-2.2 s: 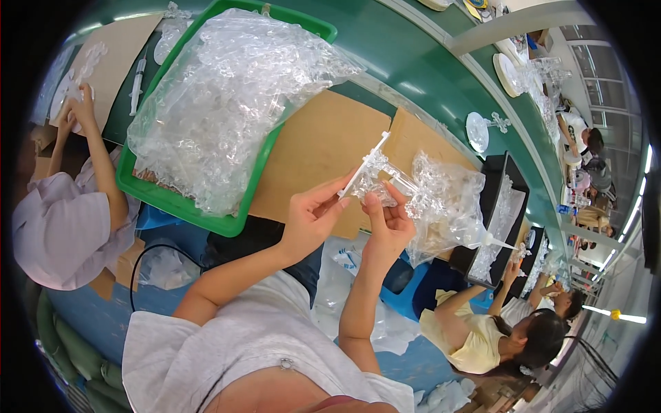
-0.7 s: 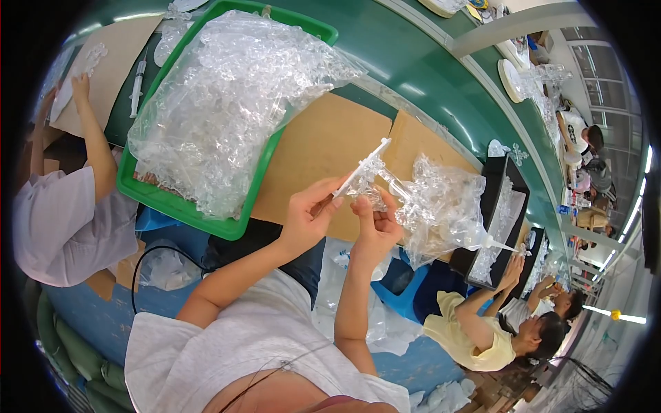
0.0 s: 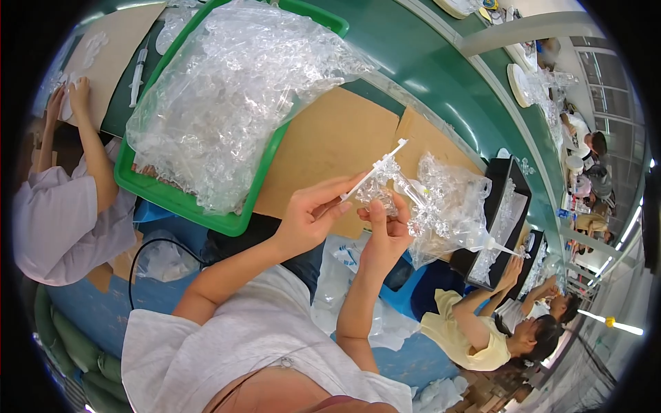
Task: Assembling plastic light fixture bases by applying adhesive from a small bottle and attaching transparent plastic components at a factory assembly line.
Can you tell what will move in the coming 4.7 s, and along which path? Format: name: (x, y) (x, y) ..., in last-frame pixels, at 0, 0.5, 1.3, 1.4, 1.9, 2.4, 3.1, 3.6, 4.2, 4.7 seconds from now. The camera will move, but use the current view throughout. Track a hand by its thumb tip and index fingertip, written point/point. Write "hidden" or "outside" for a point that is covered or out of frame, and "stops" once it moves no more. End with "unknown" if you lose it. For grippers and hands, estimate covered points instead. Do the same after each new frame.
white round base with clear ornament: (374, 170) (367, 167) (355, 160) stops
clear molded plastic ornament: (376, 191) (371, 190) (373, 166) (372, 165) (372, 160) (373, 162) (373, 163) (374, 167) stops
left hand: (345, 206)/(361, 177) (344, 206)/(358, 175) (347, 166)/(352, 146) (347, 166)/(352, 146) (347, 165)/(355, 150) (349, 170)/(355, 154) (351, 173)/(356, 154) (354, 176)/(359, 154) stops
right hand: (375, 201)/(386, 189) (369, 199)/(381, 187) (376, 150)/(382, 153) (376, 149)/(381, 152) (373, 145)/(380, 149) (373, 149)/(381, 152) (376, 153)/(386, 157) (382, 157)/(391, 162) stops

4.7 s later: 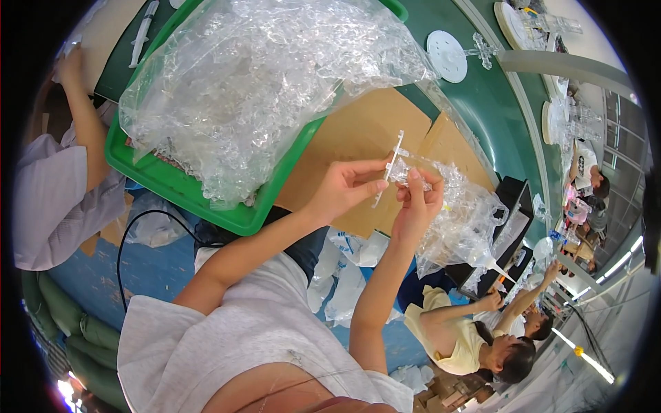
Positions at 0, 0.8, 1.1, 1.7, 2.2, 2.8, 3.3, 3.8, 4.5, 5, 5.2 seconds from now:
white round base with clear ornament: (389, 168) (358, 149) (351, 145) (372, 128) stops
white round base with clear ornament: (447, 57) (447, 57) (493, 97) (420, 216) (417, 207) (420, 211) (382, 203) (367, 202) (349, 189) (381, 207) (381, 207)
clear molded plastic ornament: (404, 176) (499, 115) (494, 112) (459, 154) (402, 215) (401, 215) (376, 215) (377, 215) (338, 190) (352, 158) (352, 158)
left hand: (382, 186)/(391, 162) (337, 156)/(331, 124) (339, 174)/(342, 134) (381, 220)/(395, 200) (380, 228)/(390, 200) (376, 235)/(391, 213) (353, 228)/(364, 206) (349, 227)/(359, 210) (321, 207)/(323, 202) (307, 193)/(297, 194) (320, 178)/(312, 178)
right hand: (414, 171)/(420, 174) (508, 98)/(523, 98) (503, 98)/(508, 101) (458, 214)/(462, 204) (416, 234)/(424, 217) (409, 228)/(421, 214) (382, 221)/(389, 210) (378, 221)/(389, 211) (331, 192)/(346, 185) (392, 230)/(406, 218) (468, 219)/(470, 211)

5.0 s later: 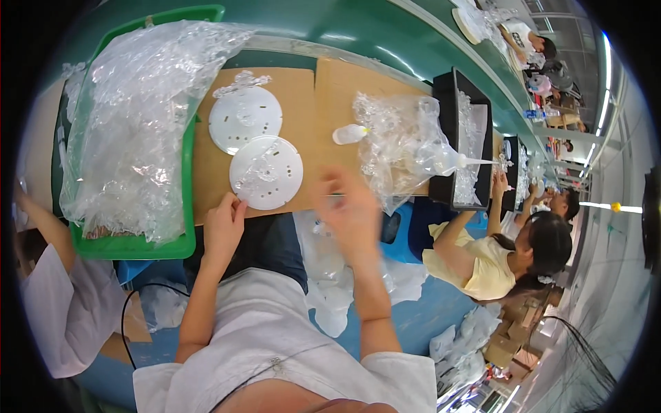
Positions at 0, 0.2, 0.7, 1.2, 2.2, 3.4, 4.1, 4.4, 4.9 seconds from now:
white round base with clear ornament: (266, 172) (266, 172) (290, 143) (281, 159) (281, 158) (299, 150) (298, 150) (297, 150) (304, 152)
small glue bottle with yellow tip: (349, 134) (349, 134) (349, 134) (349, 134) (349, 134) (315, 210) (308, 215) stops
small clear plastic ornament: hidden hidden hidden (322, 191) (292, 178) (319, 171) stops
left hand: (245, 200)/(239, 206) (250, 181)/(244, 185) (269, 192)/(268, 165) (269, 214)/(269, 186) (268, 210)/(275, 185) (286, 204)/(294, 177) (281, 203)/(289, 177) (266, 197)/(275, 175) (275, 209)/(287, 189)
right hand: (326, 185)/(332, 166) (414, 136)/(412, 128) (406, 133)/(411, 124) (337, 189)/(347, 189) (292, 184)/(306, 178) (305, 216)/(316, 215) (297, 222)/(307, 219) (293, 225)/(303, 223) (294, 226)/(304, 221)

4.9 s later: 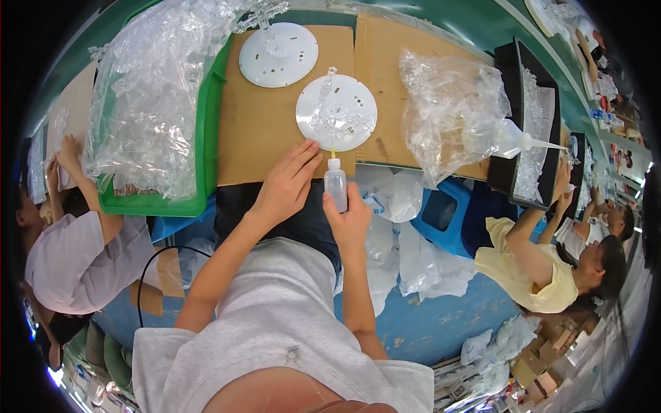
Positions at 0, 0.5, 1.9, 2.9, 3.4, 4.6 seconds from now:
white round base with clear ornament: (337, 113) (336, 113) (336, 113) (336, 113) (353, 60) outside
white round base with clear ornament: hidden hidden hidden outside outside (466, 12)
small glue bottle with yellow tip: (336, 187) (328, 189) (316, 187) (335, 180) (393, 116) (391, 116)
left hand: (306, 175)/(319, 154) (278, 165)/(292, 143) (278, 168)/(293, 148) (276, 149)/(286, 129) (353, 28)/(349, 22) (125, 182)/(125, 173)
right hand: (326, 196)/(339, 191) (320, 196)/(333, 192) (310, 194)/(321, 195) (325, 189)/(339, 179) (376, 118)/(399, 112) (491, 2)/outside

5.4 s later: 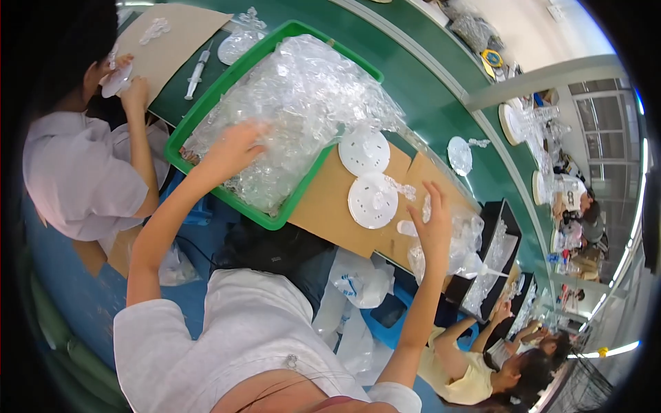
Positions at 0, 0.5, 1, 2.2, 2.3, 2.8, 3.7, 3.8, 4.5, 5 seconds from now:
white round base with clear ornament: (373, 200) (373, 200) (371, 200) (378, 219) (378, 219) (379, 216) (352, 207) stops
clear molded plastic ornament: hidden (353, 232) (376, 230) (381, 233) (382, 233) (384, 229) (351, 206) (346, 204) (354, 200) (354, 200)
left hand: (261, 151)/(268, 133) (341, 228)/(347, 211) (356, 189)/(350, 165) (364, 230)/(368, 211) (363, 235)/(368, 216) (363, 238)/(369, 219) (324, 218)/(325, 206) (318, 217)/(317, 208) (315, 220)/(308, 222) (344, 252)/(348, 242)
right hand: (416, 203)/(428, 186) (337, 247)/(353, 231) (371, 239)/(378, 228) (383, 240)/(388, 233) (382, 240)/(388, 234) (382, 241)/(391, 233) (340, 213)/(351, 211) (334, 211)/(346, 208) (441, 236)/(440, 225) (458, 262)/(453, 252)

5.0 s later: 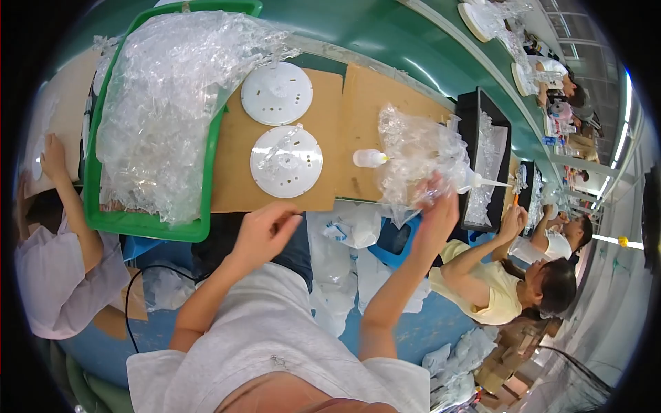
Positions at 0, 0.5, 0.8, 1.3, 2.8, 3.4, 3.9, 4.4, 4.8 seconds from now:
white round base with clear ornament: (286, 161) (286, 161) (286, 161) (286, 161) (295, 156) (295, 155) (296, 157) (306, 160) (306, 160)
small glue bottle with yellow tip: (369, 158) (369, 158) (369, 158) (369, 158) (310, 218) (298, 223) (298, 227) (299, 220) (295, 224)
small clear plastic ornament: (430, 190) (301, 191) (301, 181) (302, 179) (303, 172) stops
left hand: (299, 223)/(300, 209) (291, 206)/(291, 183) (271, 204)/(272, 187) (270, 212)/(273, 192) (287, 209)/(296, 183) (285, 208)/(296, 183) (274, 208)/(274, 182) (278, 213)/(287, 183) (275, 211)/(283, 178)
right hand: (444, 187)/(436, 174) (304, 204)/(311, 188) (305, 187)/(313, 180) (304, 183)/(313, 177) (302, 222)/(313, 214) (290, 228)/(301, 221) (290, 234)/(300, 226) (291, 226)/(303, 218) (287, 230)/(296, 223)

